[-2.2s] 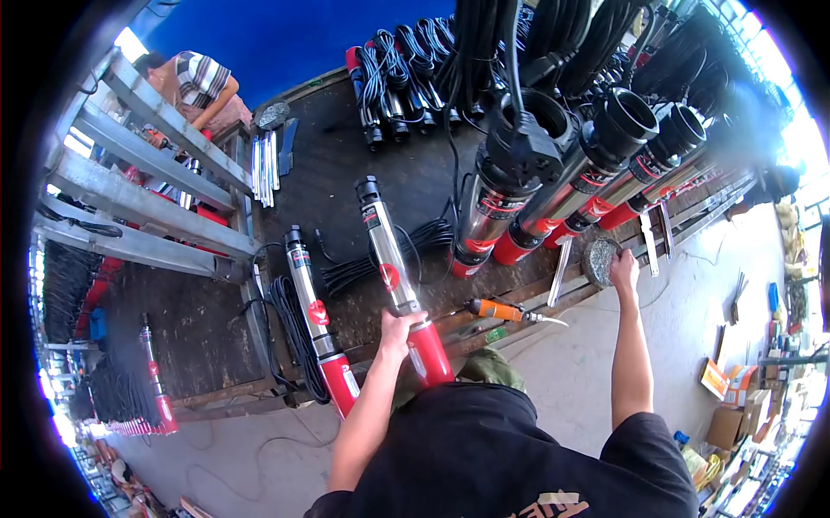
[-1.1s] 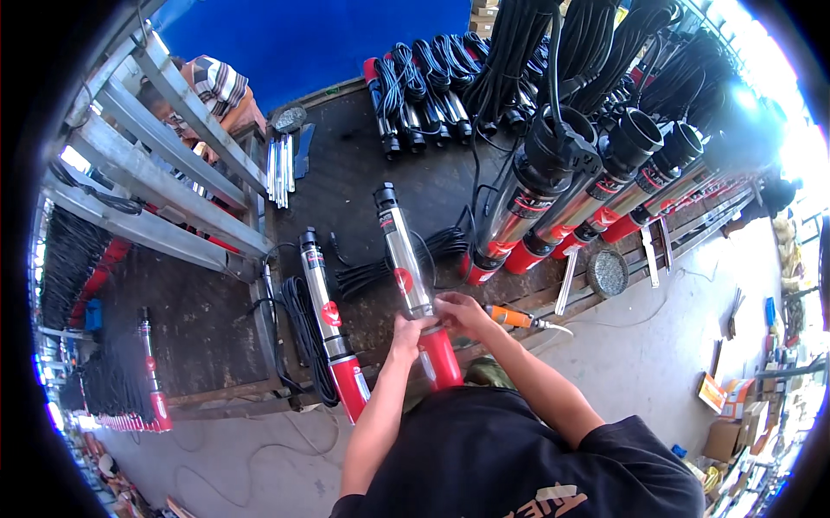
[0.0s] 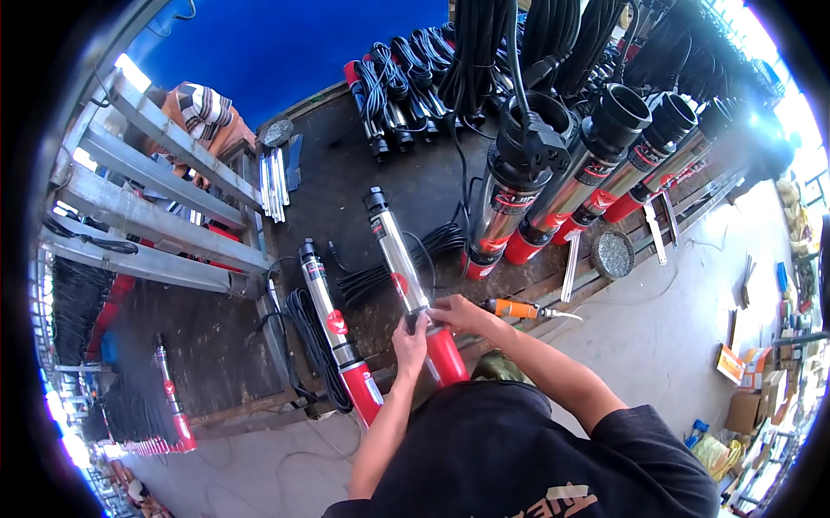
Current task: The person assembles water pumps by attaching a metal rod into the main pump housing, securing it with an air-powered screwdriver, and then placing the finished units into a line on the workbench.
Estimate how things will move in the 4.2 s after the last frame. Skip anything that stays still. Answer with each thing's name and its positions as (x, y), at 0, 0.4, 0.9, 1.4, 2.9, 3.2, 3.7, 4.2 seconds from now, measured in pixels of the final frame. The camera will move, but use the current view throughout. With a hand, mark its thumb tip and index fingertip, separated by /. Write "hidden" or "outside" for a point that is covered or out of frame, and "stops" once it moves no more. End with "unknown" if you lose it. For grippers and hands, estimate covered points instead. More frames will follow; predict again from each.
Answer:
left hand: (423, 316)/(421, 313) (405, 322)/(411, 326) (438, 329)/(405, 317) (444, 332)/(408, 311) (428, 326)/(427, 320) stops
right hand: (430, 311)/(432, 312) (426, 313)/(434, 309) (423, 319)/(431, 310) (422, 309)/(430, 315) (446, 340)/(439, 329) (459, 333)/(461, 321) (455, 315)/(458, 312) (459, 326)/(458, 322)

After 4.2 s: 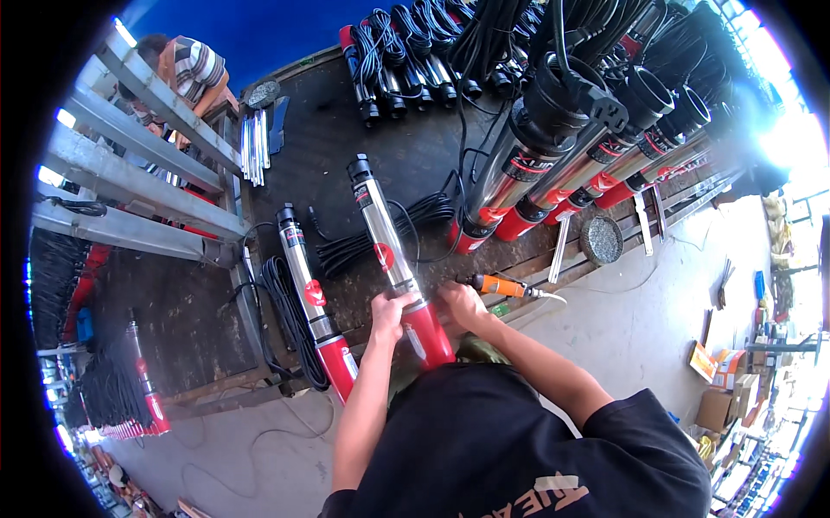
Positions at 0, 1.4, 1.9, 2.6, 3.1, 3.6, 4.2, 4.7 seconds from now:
orange air screwdriver: (501, 286) (492, 277) (463, 272) (459, 266) (459, 265) (458, 268) (435, 241) (448, 276)
right hand: (442, 302)/(442, 298) (470, 265)/(458, 256) (431, 268)/(430, 236) (437, 264)/(441, 250) (436, 263)/(440, 249) (436, 264)/(438, 252) (410, 253)/(409, 249) (420, 278)/(421, 270)

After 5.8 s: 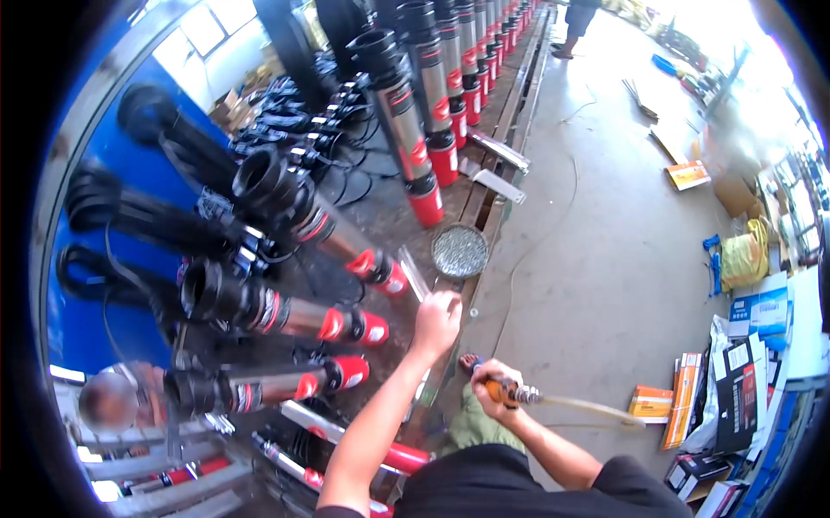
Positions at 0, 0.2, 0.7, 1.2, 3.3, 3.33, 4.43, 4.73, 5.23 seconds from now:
steel pump with red base: (345, 438) (345, 438) (345, 438) (345, 438) (342, 420) (343, 419) (358, 425) (361, 422) (341, 428)
orange air screwdriver: (504, 390) (512, 402) (514, 382) (440, 421) (361, 430) (361, 428) (395, 410) (396, 399) (363, 442)
curved metal mesh band: hidden hidden hidden hidden (363, 434) (363, 433) (379, 438) (384, 437) (362, 455)
left hand: (459, 304)/(458, 299) (447, 264)/(446, 260) (445, 249)/(444, 247) (378, 426)/(387, 424) (367, 450)/(371, 446) (362, 447)/(368, 444) (386, 432)/(396, 451) (373, 449)/(383, 451) (335, 459)/(342, 457)
right hand: (477, 387)/(477, 382) (488, 393)/(490, 388) (490, 376)/(492, 369) (413, 426)/(410, 410) (350, 438)/(345, 437) (350, 437)/(346, 436) (379, 409)/(372, 406) (378, 406)/(373, 396) (344, 451)/(334, 441)

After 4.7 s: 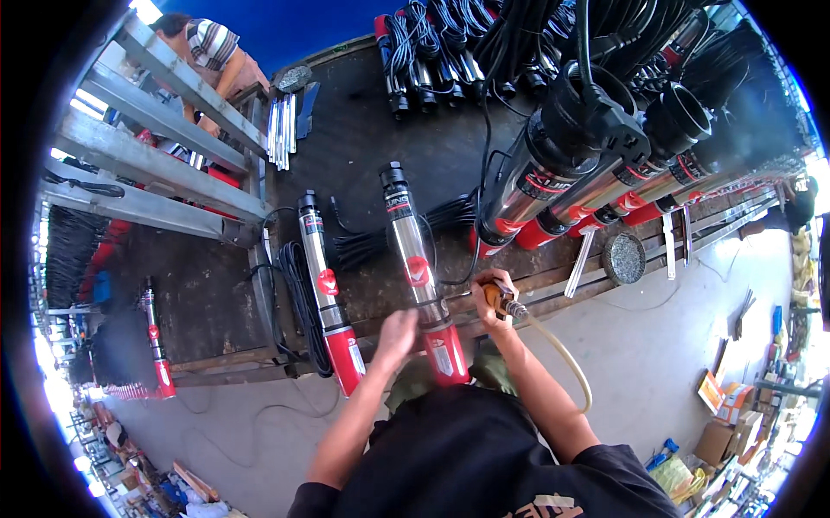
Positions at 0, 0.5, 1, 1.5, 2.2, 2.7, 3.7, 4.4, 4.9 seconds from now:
steel pump with red base: (421, 280) (422, 270) (422, 270) (422, 270) (422, 270) (422, 270) (422, 270) (434, 269) (439, 270)
orange air screwdriver: (498, 298) (494, 314) (426, 262) (419, 181) (412, 161) (418, 169) (422, 178) (413, 166) (405, 161)
left hand: (413, 312)/(412, 320) (395, 291)/(402, 296) (393, 254)/(407, 256) (407, 198)/(413, 196) (389, 225)/(393, 221) (400, 197)/(408, 201) (417, 196)/(421, 190) (465, 292)/(422, 278) (469, 296)/(426, 278)
right hand: (475, 287)/(483, 276) (456, 300)/(464, 284) (411, 259)/(418, 235) (407, 183)/(409, 170) (403, 171)/(403, 161) (408, 171)/(408, 158) (413, 180)/(411, 167) (408, 172)/(406, 162) (400, 167)/(398, 155)

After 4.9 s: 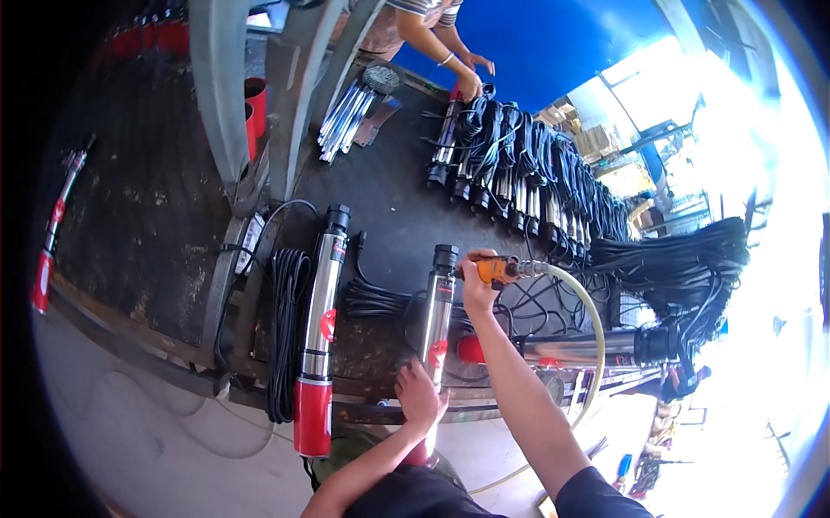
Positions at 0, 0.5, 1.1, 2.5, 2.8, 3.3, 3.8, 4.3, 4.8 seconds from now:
steel pump with red base: (432, 359) (385, 357) (355, 374) (491, 428) (491, 428) (395, 389) (403, 379) stops
orange air screwdriver: (494, 269) (498, 441) (477, 398) stops
long metal cable guard strip: hidden hidden (520, 380) (521, 457) (506, 452) (462, 439) (480, 302) (451, 271) (410, 279)
bundled black power cable: (405, 306) (405, 306) (405, 306) (405, 306) (421, 310) (452, 317) (487, 325) (432, 308) (425, 307)
left hand: (444, 389)/(414, 359) (404, 391)/(365, 363) (375, 400)/(361, 385) (497, 451)/(496, 447) (487, 452)/(489, 446) (413, 323)/(410, 316) (464, 275)/(452, 271) (445, 257)/(441, 261) (421, 251)/(421, 260)
right hand: (468, 262)/(473, 251) (500, 428)/(478, 420) (474, 384)/(458, 385) (525, 453)/(530, 442) (509, 450)/(512, 444) (447, 459)/(454, 460) (464, 324)/(457, 311) (439, 270)/(438, 272) (409, 303)/(422, 304)

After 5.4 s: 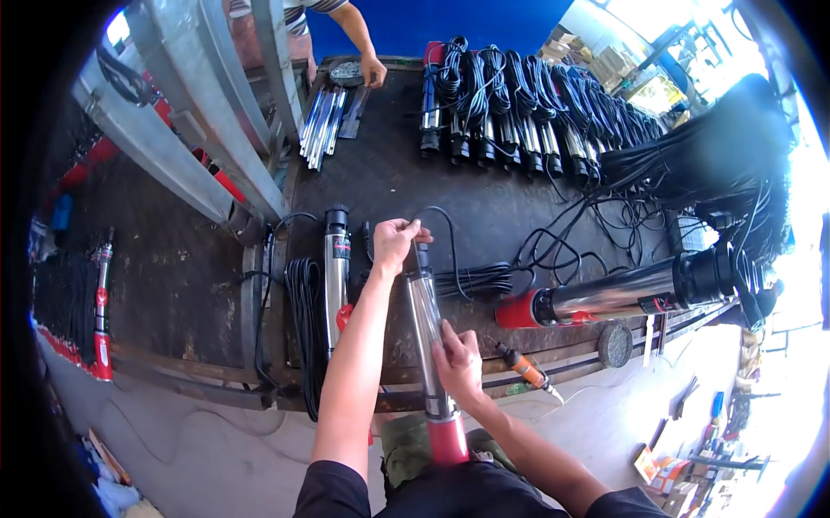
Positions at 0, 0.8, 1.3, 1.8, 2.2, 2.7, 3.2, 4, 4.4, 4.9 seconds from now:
left hand: (417, 220)/(423, 229) (421, 307)/(393, 297) (417, 303)/(390, 279) (420, 305)/(393, 280) (428, 307)/(401, 283) (435, 305)/(405, 280) (414, 302)/(395, 272) (424, 306)/(399, 280) (434, 301)/(405, 280) (421, 304)/(399, 277)
right hand: (437, 344)/(447, 322) (499, 374)/(498, 362) (609, 347)/(614, 345) (624, 340)/(625, 341) (474, 346)/(473, 340) (428, 280)/(434, 265) (518, 324)/(521, 313) (451, 319)/(451, 311) (426, 277)/(436, 267) (521, 355)/(507, 361)

